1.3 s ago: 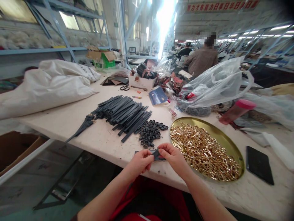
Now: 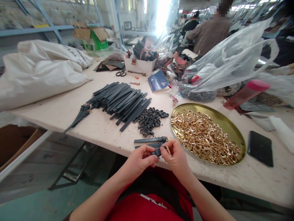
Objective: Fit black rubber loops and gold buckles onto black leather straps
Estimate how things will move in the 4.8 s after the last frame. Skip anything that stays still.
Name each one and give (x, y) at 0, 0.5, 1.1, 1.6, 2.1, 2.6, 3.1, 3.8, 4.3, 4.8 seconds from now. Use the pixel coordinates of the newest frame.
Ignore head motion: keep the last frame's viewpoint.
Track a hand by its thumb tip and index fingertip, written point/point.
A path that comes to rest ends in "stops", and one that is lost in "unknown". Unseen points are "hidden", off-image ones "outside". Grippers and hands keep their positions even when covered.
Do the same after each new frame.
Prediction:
black leather strap with gold buckle: (157, 152) (163, 169) (162, 172) (162, 176) (161, 167) (159, 158) (158, 155) (156, 152) (144, 143) (152, 142)
black rubber loop: (158, 152) (159, 161) (160, 173) (162, 176) (160, 168) (159, 159) (159, 157) (158, 154) hidden hidden
left hand: (158, 157)/(156, 155) (163, 174)/(162, 165) (161, 179)/(165, 168) (162, 178)/(161, 184) (159, 172)/(156, 180) (159, 162)/(156, 169) (156, 157)/(155, 167) (156, 154)/(155, 163) (131, 123)/(129, 124) (139, 146)/(145, 142)
right hand: (161, 148)/(164, 149) (162, 169)/(161, 170) (164, 171)/(163, 173) (165, 171)/(162, 173) (164, 165)/(160, 163) (163, 156)/(159, 153) (162, 154)/(158, 151) (161, 151)/(158, 145) (157, 137)/(157, 138) (164, 130)/(163, 125)

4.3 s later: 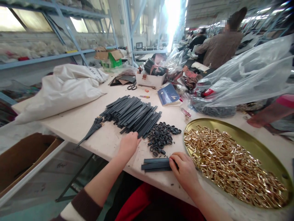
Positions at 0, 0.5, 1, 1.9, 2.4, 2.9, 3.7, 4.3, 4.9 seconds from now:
black leather strap with gold buckle: (157, 166) (161, 177) stops
black leather strap: hidden (169, 153) (165, 144) (153, 160) (164, 158) (170, 169) (171, 153) (169, 164) (164, 169)
gold buckle: hidden hidden hidden hidden hidden hidden (191, 143) (176, 162) (171, 175)
black rubber loop: hidden hidden hidden (173, 130) (176, 146) (174, 166) hidden hidden hidden
left hand: (142, 140)/(140, 139) (150, 168)/(157, 163) (144, 137)/(142, 131) (160, 151)/(163, 156) (166, 160)/(168, 166) (172, 170)/(172, 165) (174, 156)/(173, 163) (173, 167)/(169, 169) (168, 174)/(169, 178)
right hand: (171, 159)/(170, 159) (179, 151)/(178, 145) (176, 148)/(174, 148) (176, 133)/(175, 132) (178, 148)/(176, 146) (171, 175)/(171, 158) (191, 143)/(191, 147) (173, 164)/(176, 165) (171, 181)/(169, 173)

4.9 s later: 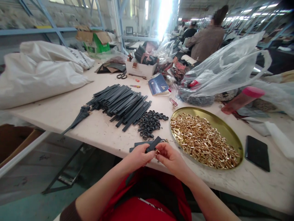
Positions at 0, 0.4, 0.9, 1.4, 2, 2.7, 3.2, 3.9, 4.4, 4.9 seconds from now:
black leather strap: (151, 147) (154, 152) (157, 156) (156, 156) (157, 156) (158, 156) (157, 155) (153, 156) (145, 140) (153, 145)
gold buckle: (157, 152) (158, 147) (162, 150) (161, 151) (162, 150) (157, 161) (156, 159) (150, 155) (151, 154) (153, 153)
black rubber loop: hidden hidden hidden hidden hidden hidden hidden hidden (155, 131) (160, 144)
left hand: (154, 151)/(155, 155) (152, 154)/(151, 161) (156, 158)/(158, 163) (154, 159)/(154, 164) (157, 158)/(159, 162) (155, 160)/(154, 166) (155, 158)/(152, 166) (154, 158)/(151, 157) (144, 140)/(145, 141) (153, 147)/(152, 150)
right hand: (156, 156)/(156, 150) (161, 145)/(160, 142) (165, 147)/(162, 147) (163, 149)/(161, 148) (162, 152)/(162, 154) (160, 158)/(158, 158) (156, 158)/(154, 157) (157, 156)/(153, 158) (155, 133)/(153, 135) (160, 140)/(155, 144)

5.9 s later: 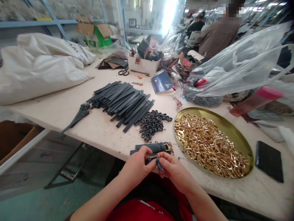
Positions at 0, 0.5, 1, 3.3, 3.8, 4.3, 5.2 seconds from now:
black leather strap: (154, 160) (158, 163) (162, 179) hidden hidden hidden hidden
gold buckle: (158, 158) (169, 159) (174, 185) hidden hidden hidden hidden
bunch of black leather straps: hidden hidden hidden (103, 85) (107, 89) (100, 87) hidden
left hand: (155, 159)/(152, 155) (159, 169)/(160, 163) (164, 191)/(166, 179) (97, 89)/(95, 86) (108, 90)/(107, 90) (132, 97)/(131, 96) (154, 148)/(158, 144)
right hand: (159, 159)/(157, 162) (163, 158)/(165, 157) (164, 183)/(163, 187) unknown

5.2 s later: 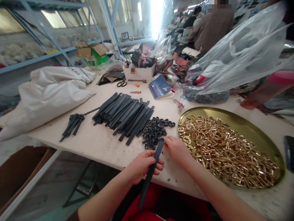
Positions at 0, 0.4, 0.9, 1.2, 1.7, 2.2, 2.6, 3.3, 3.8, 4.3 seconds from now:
black leather strap: (151, 172) (159, 154) (163, 165) (163, 172) (162, 155) (167, 152) (167, 165) (168, 164) (165, 164) (165, 171)
gold buckle: hidden hidden hidden hidden hidden (177, 155) (174, 171) (173, 169) (172, 168) (167, 172)
black rubber loop: (164, 141) (169, 147) (172, 158) (171, 170) hidden hidden hidden hidden hidden hidden
left hand: (158, 162)/(162, 157) (160, 157)/(160, 161) (162, 169)/(161, 178) (164, 177)/(161, 184) (160, 158)/(163, 160) (172, 159)/(170, 157) (170, 172)/(169, 173) (173, 171)/(172, 172) (169, 170)/(166, 173) (167, 176)/(169, 179)
right hand: (165, 144)/(165, 144) (168, 148)/(170, 151) (172, 161)/(172, 160) (169, 172)/(170, 167) (185, 141)/(186, 142) (179, 156)/(180, 158) (170, 174)/(171, 169) (171, 176)/(164, 162) (170, 172)/(167, 164) (168, 170)/(167, 167)

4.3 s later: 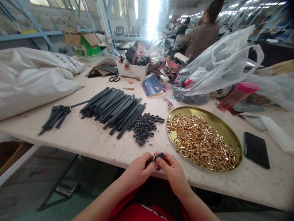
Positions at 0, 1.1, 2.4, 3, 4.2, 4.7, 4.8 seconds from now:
black leather strap: (153, 160) (154, 160) (145, 149) (151, 157) (152, 161) (153, 167) (153, 166)
gold buckle: (155, 160) (155, 167) hidden hidden (151, 159) (158, 166) (158, 164)
black rubber loop: hidden hidden (150, 135) (158, 152) (156, 160) (159, 171) (159, 169)
left hand: (155, 163)/(157, 166) (154, 166)/(152, 167) (146, 149)/(146, 152) (153, 158)/(152, 163) (153, 161)/(152, 157) (157, 167)/(153, 166) (158, 168)/(155, 166)
right hand: (157, 158)/(155, 156) (159, 157)/(158, 161) (152, 134)/(151, 135) (156, 154)/(161, 156) (164, 152)/(156, 159) (159, 166)/(161, 171) (160, 163)/(162, 168)

